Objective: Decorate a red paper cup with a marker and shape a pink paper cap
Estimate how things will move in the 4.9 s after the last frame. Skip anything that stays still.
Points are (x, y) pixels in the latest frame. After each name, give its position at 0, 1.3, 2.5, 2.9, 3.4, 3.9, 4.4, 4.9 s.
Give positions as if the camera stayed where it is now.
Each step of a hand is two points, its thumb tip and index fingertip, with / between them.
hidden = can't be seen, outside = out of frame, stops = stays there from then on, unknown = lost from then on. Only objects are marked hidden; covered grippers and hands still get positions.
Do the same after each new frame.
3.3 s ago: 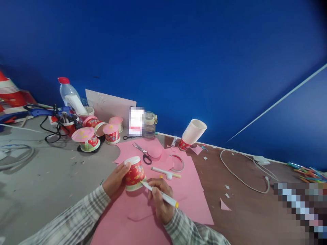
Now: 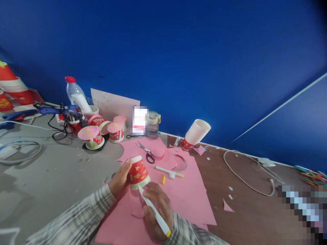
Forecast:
white marker with yellow end: (156, 213) (158, 207) (161, 204) (159, 208) (158, 208) (161, 206) (161, 207) (163, 199)
right hand: (145, 205)/(143, 195) (150, 196)/(146, 195) (153, 193)/(149, 193) (150, 197)/(146, 198) (149, 198)/(146, 197) (153, 196)/(148, 198) (153, 196)/(148, 199) (156, 191)/(153, 188)

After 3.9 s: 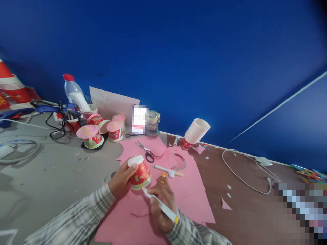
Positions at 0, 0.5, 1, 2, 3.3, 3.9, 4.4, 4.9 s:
white marker with yellow end: (161, 205) (161, 205) (163, 198) (161, 199) (163, 197) (160, 201) stops
right hand: (153, 195)/(149, 197) (153, 195)/(148, 197) (156, 190)/(153, 187) (153, 190)/(150, 186) (155, 189)/(152, 185) (154, 191)/(150, 188) stops

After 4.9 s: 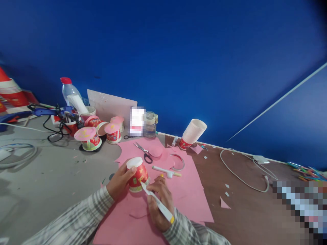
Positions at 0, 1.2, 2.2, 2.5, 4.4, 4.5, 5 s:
white marker with yellow end: (157, 201) (157, 202) (159, 200) (157, 201) (160, 198) (159, 196) (159, 189)
left hand: (135, 167)/(138, 160) (136, 168)/(139, 160) (135, 167)/(139, 160) (135, 167)/(139, 160) (132, 166)/(137, 158) (131, 166)/(134, 156) (128, 161)/(135, 153)
right hand: (151, 192)/(147, 192) (149, 191)/(146, 191) (152, 191)/(148, 189) (150, 191)/(147, 190) (151, 192)/(147, 183) (149, 192)/(148, 182) (150, 188)/(153, 174)

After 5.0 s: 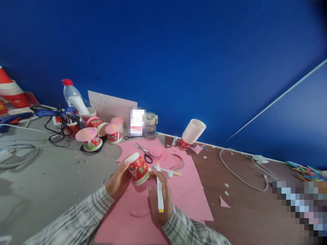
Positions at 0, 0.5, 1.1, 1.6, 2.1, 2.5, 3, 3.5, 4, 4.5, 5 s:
white marker with yellow end: (159, 189) (164, 186) (159, 197) stops
left hand: (129, 161)/(136, 153) (135, 167)/(138, 156) (137, 169)/(139, 159) stops
right hand: (151, 187)/(153, 174) (156, 183)/(157, 171) (152, 191)/(148, 184) stops

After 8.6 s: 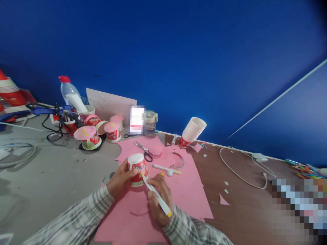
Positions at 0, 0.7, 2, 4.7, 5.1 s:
white marker with yellow end: (157, 197) (160, 197) (162, 194) (159, 204) (160, 203)
left hand: (138, 170)/(140, 159) (138, 170)/(139, 162) (128, 158)/(138, 161) unknown
right hand: (152, 189)/(147, 183) (153, 190)/(149, 183) (160, 194)/(149, 184) (154, 202)/(143, 195) (155, 199)/(144, 195)

